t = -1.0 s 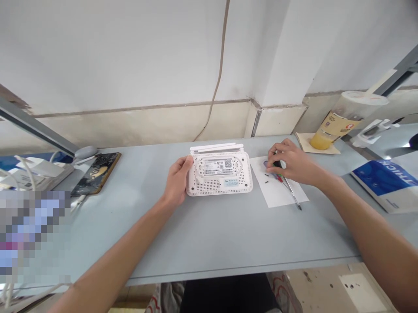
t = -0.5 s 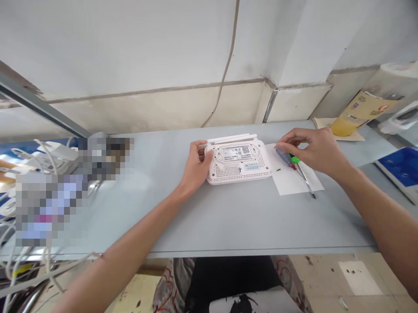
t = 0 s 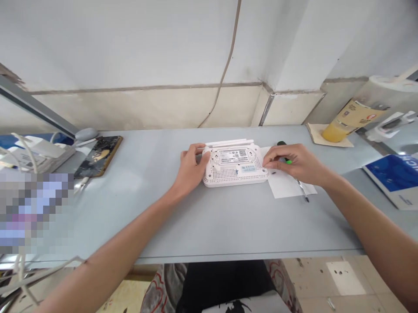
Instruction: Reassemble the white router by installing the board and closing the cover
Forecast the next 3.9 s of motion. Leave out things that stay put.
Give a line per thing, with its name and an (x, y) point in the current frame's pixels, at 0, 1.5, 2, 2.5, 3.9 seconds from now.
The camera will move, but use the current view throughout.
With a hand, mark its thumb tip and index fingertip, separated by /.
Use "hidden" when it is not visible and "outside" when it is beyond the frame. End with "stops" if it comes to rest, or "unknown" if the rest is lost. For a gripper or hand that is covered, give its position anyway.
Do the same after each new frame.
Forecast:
small black screw: (274, 173) (274, 173) (274, 173) (277, 149) (205, 151)
right hand: (264, 165)/(264, 168) (262, 172)/(266, 170) (271, 165)/(274, 164) (276, 149)/(280, 153) (208, 155)/(208, 156)

